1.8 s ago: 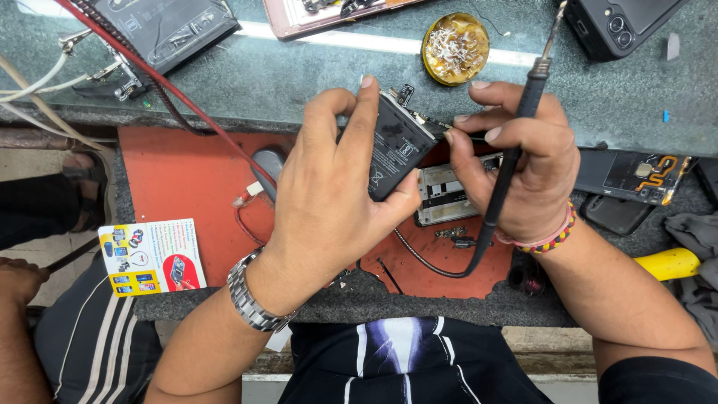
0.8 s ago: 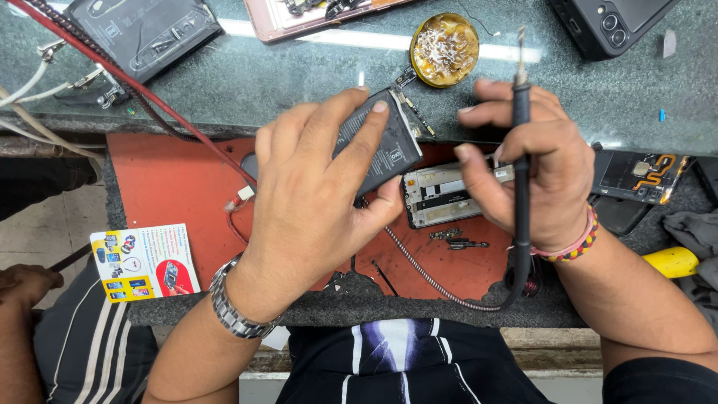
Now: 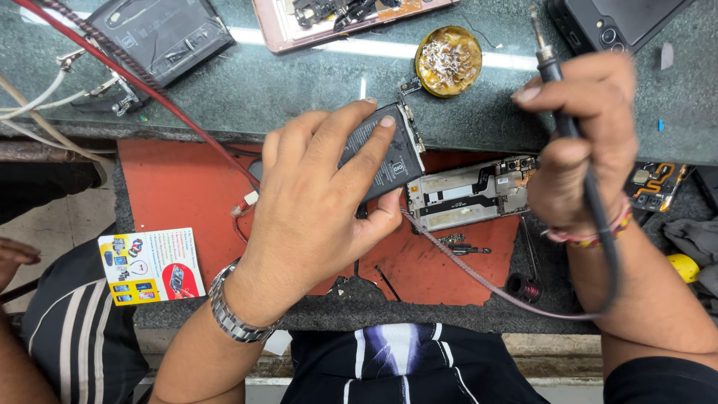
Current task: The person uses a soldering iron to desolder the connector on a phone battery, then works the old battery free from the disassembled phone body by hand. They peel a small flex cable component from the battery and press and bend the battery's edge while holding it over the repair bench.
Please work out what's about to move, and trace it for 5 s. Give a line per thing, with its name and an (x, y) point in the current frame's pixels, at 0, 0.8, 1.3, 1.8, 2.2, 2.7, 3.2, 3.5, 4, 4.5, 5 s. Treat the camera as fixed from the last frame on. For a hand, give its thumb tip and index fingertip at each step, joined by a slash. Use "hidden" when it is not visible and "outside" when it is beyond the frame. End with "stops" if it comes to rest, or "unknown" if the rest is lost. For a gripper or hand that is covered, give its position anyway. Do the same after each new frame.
black phone battery with flex connector: (368, 156) (391, 106) (387, 114) (404, 110) (406, 102) (403, 97) (401, 97) (400, 101) (397, 109) (398, 112) (403, 110)
black soldering iron: (573, 140) (562, 80) (543, 90) (558, 107) (548, 102) (525, 100) (520, 103) (518, 103) (513, 113) (513, 117) (522, 114)
left hand: (390, 197)/(388, 123) (405, 145)/(410, 72) (402, 151)/(403, 83) (417, 146)/(423, 79) (416, 137)/(421, 73) (414, 133)/(418, 71) (414, 132)/(415, 71) (410, 136)/(414, 75) (407, 143)/(410, 84) (408, 146)/(411, 87) (415, 145)/(418, 85)
right hand: (518, 127)/(549, 113) (508, 66)/(530, 63) (503, 83)/(520, 75) (511, 102)/(534, 91) (505, 97)/(527, 85) (488, 101)/(499, 89) (482, 105)/(488, 95) (480, 105)/(489, 90) (474, 115)/(483, 102) (474, 118)/(482, 106) (482, 117)/(490, 104)

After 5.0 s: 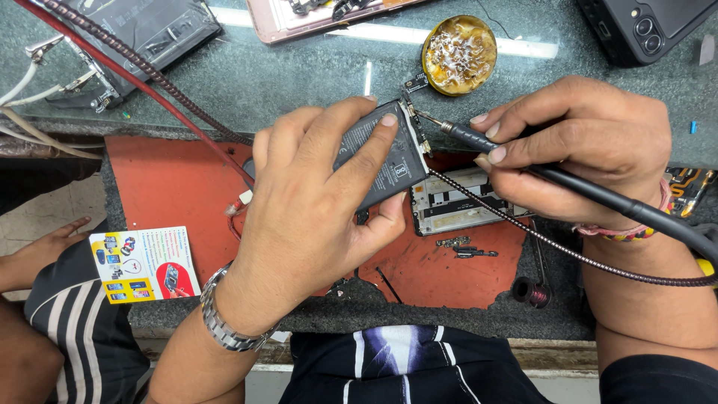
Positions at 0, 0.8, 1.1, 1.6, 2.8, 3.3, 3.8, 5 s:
black soldering iron: (550, 173) (561, 165) (562, 163) (562, 162) (565, 163) (566, 164) (566, 164) (549, 173)
right hand: (487, 169)/(500, 153) (496, 163)/(510, 146) (500, 160)/(514, 143) (499, 159)/(513, 142) (502, 157)/(522, 143) (502, 160)/(522, 144) (502, 160)/(521, 143) (492, 165)/(513, 155)

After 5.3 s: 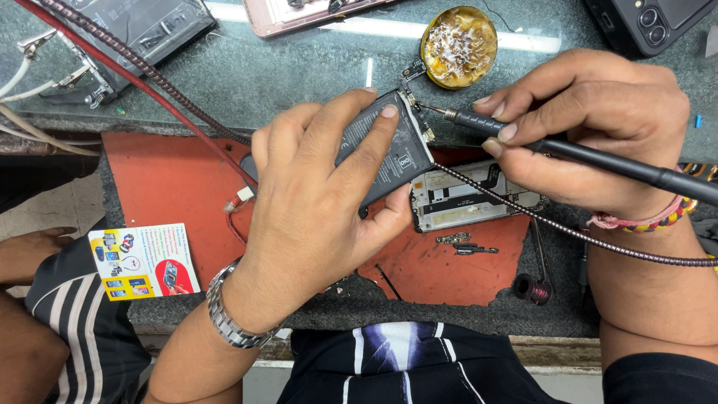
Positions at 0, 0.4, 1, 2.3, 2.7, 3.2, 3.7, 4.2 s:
black phone battery with flex connector: (375, 149) (376, 150) (378, 148) (378, 150) (381, 163) (390, 198) (393, 192) (393, 189)
black soldering iron: (556, 147) (559, 142) (563, 143) (563, 142) (588, 133) (553, 198) (550, 196) (546, 185)
left hand: (397, 191)/(391, 116) (397, 193)/(393, 116) (400, 192)/(396, 112) (399, 194)/(396, 118) (402, 207)/(399, 131) (414, 242)/(411, 169) (418, 236)/(411, 163) (419, 232)/(412, 156)
right hand: (497, 142)/(514, 130) (501, 141)/(518, 127) (501, 138)/(520, 125) (510, 138)/(530, 126) (547, 126)/(572, 110) (512, 218)/(515, 209) (512, 214)/(513, 207) (519, 215)/(520, 207)

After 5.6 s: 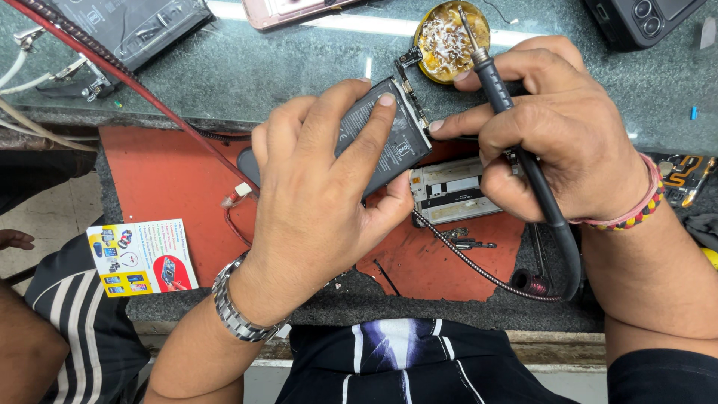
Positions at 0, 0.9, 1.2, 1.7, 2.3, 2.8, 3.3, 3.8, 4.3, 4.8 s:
black phone battery with flex connector: (371, 137) (380, 162) (384, 156) (371, 155) (371, 154) (371, 153) (337, 177) (318, 181) (318, 177) (314, 168)
black soldering iron: (516, 129) (525, 151) (540, 144) (514, 142) (518, 143) (504, 148) (548, 150) (513, 145) (507, 156) (485, 150)
left hand: (398, 182)/(388, 102) (403, 205)/(398, 131) (405, 205)/(399, 129) (395, 201)/(387, 127) (400, 195)/(393, 121) (399, 199)/(388, 125) (367, 220)/(353, 148) (350, 222)/(333, 152) (353, 218)/(333, 146) (345, 209)/(328, 138)
right hand: (486, 164)/(496, 155) (481, 161)/(501, 162) (489, 155)/(517, 156) (478, 158)/(497, 158) (472, 157)/(494, 159) (468, 161)/(482, 163) (540, 179)/(496, 120) (468, 129)/(481, 118) (461, 138)/(468, 132) (440, 134)/(442, 129)

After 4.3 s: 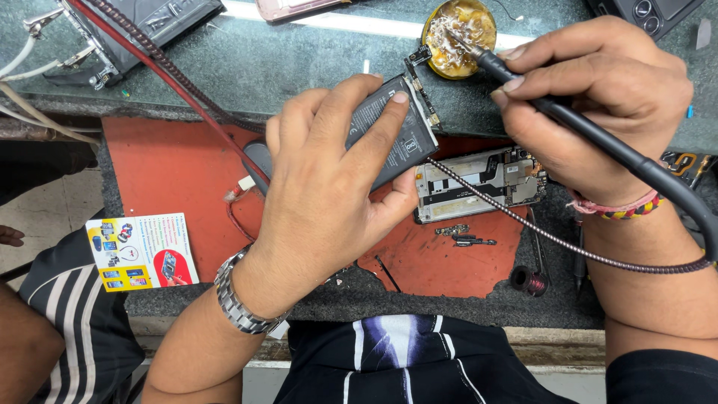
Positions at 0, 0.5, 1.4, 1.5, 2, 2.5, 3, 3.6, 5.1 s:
black phone battery with flex connector: (379, 134) (373, 127) (377, 115) (377, 114) (383, 116) (382, 141) (425, 163) (420, 162) (408, 172)
black soldering iron: (561, 114) (540, 109) (544, 95) (552, 99) (566, 111) (518, 148) (564, 177) (580, 172) (588, 198)
left hand: (407, 177)/(400, 101) (398, 169)/(392, 94) (402, 157)/(395, 83) (402, 156)/(395, 82) (406, 160)/(401, 88) (410, 181)/(411, 101) (442, 204)/(476, 125) (437, 204)/(471, 127) (422, 212)/(450, 142)
right hand: (514, 100)/(524, 92) (493, 96)/(499, 89) (498, 90)/(507, 80) (501, 94)/(514, 84) (513, 108)/(532, 99) (489, 140)/(482, 139) (526, 170)/(523, 168) (535, 171)/(540, 167) (528, 189)/(549, 181)

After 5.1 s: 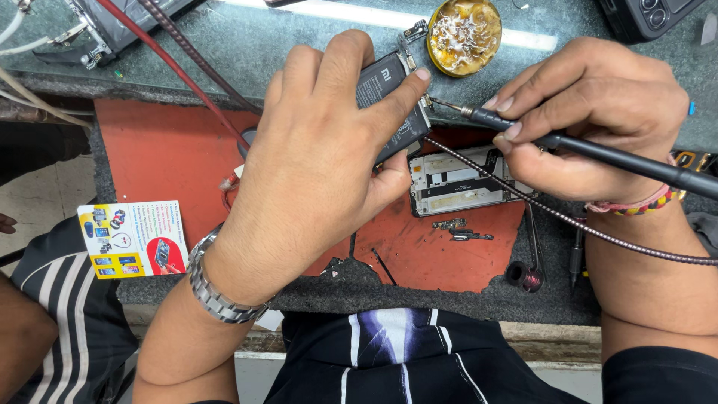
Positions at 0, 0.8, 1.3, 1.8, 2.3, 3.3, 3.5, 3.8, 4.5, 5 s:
black phone battery with flex connector: (375, 112) (405, 135) (423, 132) (431, 130) (441, 130) (453, 126) (453, 124) (454, 124) (455, 124) (452, 131)
black soldering iron: (564, 141) (592, 166) (613, 166) (618, 166) (627, 167) (642, 165) (644, 162) (643, 161) (643, 160) (645, 167)
left hand: (392, 160)/(418, 75) (427, 179)/(447, 102) (444, 175)/(461, 107) (452, 170)/(471, 107) (457, 173)/(461, 130) (469, 173)/(466, 133) (469, 172)/(468, 130) (473, 173)/(467, 131) (474, 175)/(466, 130) (472, 182)/(468, 135)
right hand: (503, 136)/(524, 124) (527, 165)/(543, 151) (541, 166)/(555, 153) (547, 167)/(562, 153) (555, 166)/(569, 153) (571, 167)/(583, 151) (572, 167)/(584, 150) (571, 163)/(584, 149) (573, 164)/(584, 149) (574, 170)/(585, 155)

